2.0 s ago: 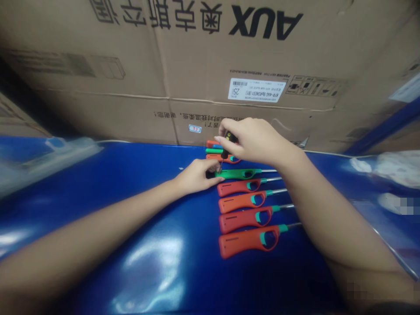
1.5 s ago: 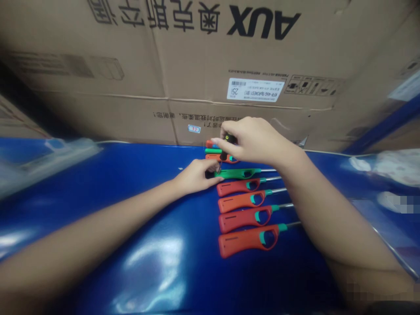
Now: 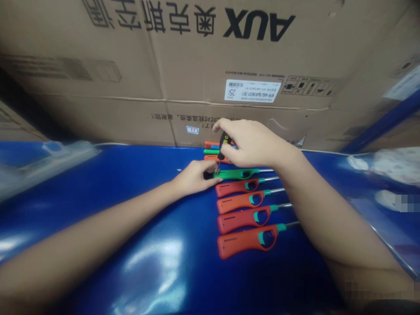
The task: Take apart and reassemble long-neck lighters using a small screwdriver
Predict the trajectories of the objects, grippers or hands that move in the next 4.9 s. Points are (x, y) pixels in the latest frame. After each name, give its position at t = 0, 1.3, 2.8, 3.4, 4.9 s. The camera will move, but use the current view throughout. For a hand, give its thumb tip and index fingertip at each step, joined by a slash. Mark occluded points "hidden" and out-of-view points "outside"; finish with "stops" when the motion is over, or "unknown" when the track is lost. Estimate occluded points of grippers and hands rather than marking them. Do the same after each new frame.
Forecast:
small black and yellow screwdriver: (224, 143) (240, 148) (238, 149) (234, 145) (215, 137)
left hand: (220, 180)/(217, 176) (217, 173)/(215, 174) (176, 168)/(177, 166) (211, 164)/(213, 159) (217, 171)/(221, 164)
right hand: (222, 144)/(216, 135) (234, 154)/(242, 155) (234, 153)/(239, 155) (228, 152)/(231, 150) (202, 132)/(210, 137)

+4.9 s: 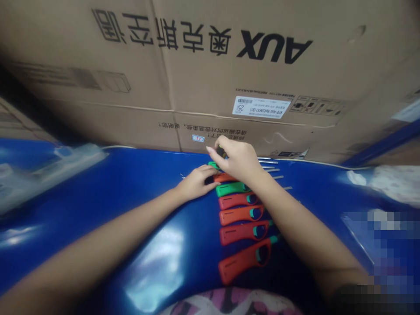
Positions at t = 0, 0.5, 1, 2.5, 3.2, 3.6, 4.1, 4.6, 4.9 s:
small black and yellow screwdriver: (222, 153) (226, 150) (226, 151) (228, 150) (226, 153) (225, 153) (226, 153) (227, 153) (231, 152)
right hand: (210, 149)/(216, 151) (221, 146)/(221, 144) (220, 149)/(221, 147) (222, 149)/(225, 147) (220, 153)/(224, 149) (223, 153)/(222, 146) (224, 152)/(222, 146) (223, 152)/(225, 145) (224, 150)/(228, 146)

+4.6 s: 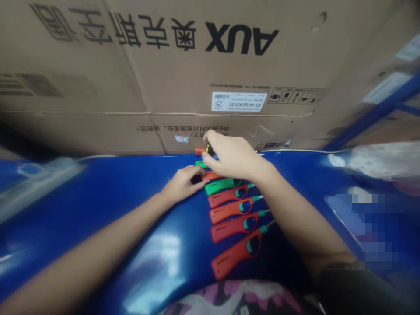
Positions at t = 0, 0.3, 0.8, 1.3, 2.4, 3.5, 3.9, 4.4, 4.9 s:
small black and yellow screwdriver: (209, 151) (213, 151) (211, 151) (211, 150) (230, 148) stops
left hand: (207, 180)/(206, 177) (208, 181)/(205, 176) (208, 180)/(205, 177) (208, 181)/(205, 177) (209, 177)/(204, 178) (208, 167)/(199, 169) (208, 171)/(201, 172) (206, 166)/(200, 168) (174, 173)/(172, 175)
right hand: (204, 151)/(206, 143) (205, 149)/(210, 144) (204, 152)/(208, 143) (203, 155)/(208, 145) (226, 152)/(228, 150) (226, 154)/(229, 151) (226, 154)/(229, 151) (226, 154)/(229, 151) (226, 152)/(227, 147)

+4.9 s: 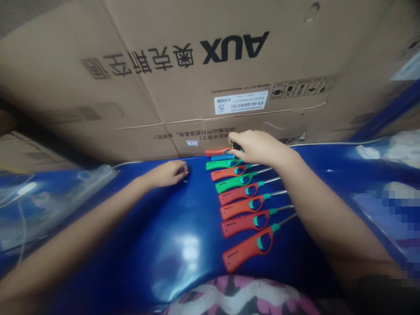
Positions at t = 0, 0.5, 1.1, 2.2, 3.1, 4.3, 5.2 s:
small black and yellow screwdriver: (236, 147) (233, 139) (219, 148) (215, 147) (216, 144) (218, 148) (215, 144)
left hand: (187, 174)/(185, 175) (204, 167)/(206, 162) (218, 175)/(216, 168) (217, 175)/(219, 169) (218, 175)/(218, 168) (217, 174)/(218, 167) (217, 174)/(215, 170)
right hand: (232, 152)/(233, 147) (227, 143)/(229, 138) (214, 152)/(215, 147) (208, 146)/(215, 143) (215, 144)/(214, 140) (211, 149)/(215, 145) (214, 146)/(213, 141)

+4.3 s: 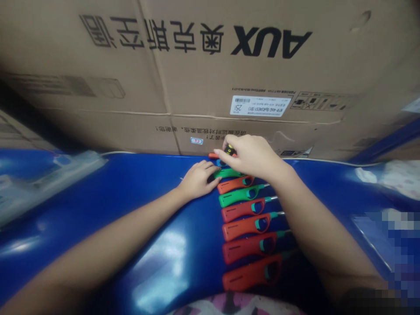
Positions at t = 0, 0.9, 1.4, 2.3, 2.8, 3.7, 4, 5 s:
small black and yellow screwdriver: (229, 151) (227, 147) (229, 148) (225, 149) (225, 150) (228, 149) (229, 148) (243, 140)
right hand: (222, 152)/(225, 148) (226, 148)/(224, 143) (220, 149)/(226, 147) (223, 152)/(222, 141) (223, 151)/(221, 145) (223, 150)/(226, 144) (224, 149)/(226, 144) (240, 144)/(241, 141)

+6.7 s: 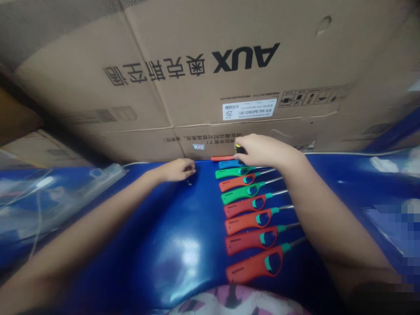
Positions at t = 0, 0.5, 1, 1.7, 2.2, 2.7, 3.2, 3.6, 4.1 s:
small black and yellow screwdriver: (240, 150) (236, 137) (227, 144) (228, 145) (222, 142) (220, 146) (227, 148) (223, 144) (227, 145)
left hand: (195, 171)/(192, 174) (197, 171)/(198, 169) (219, 167)/(222, 163) (224, 169)/(224, 163) (226, 174)/(227, 168) stops
right hand: (237, 156)/(240, 154) (233, 143)/(237, 141) (222, 147)/(227, 144) (219, 145)/(229, 142) (219, 142)/(223, 143) (216, 145)/(220, 145) (219, 147)/(226, 146) (219, 141)/(223, 142) (223, 143)/(226, 144)

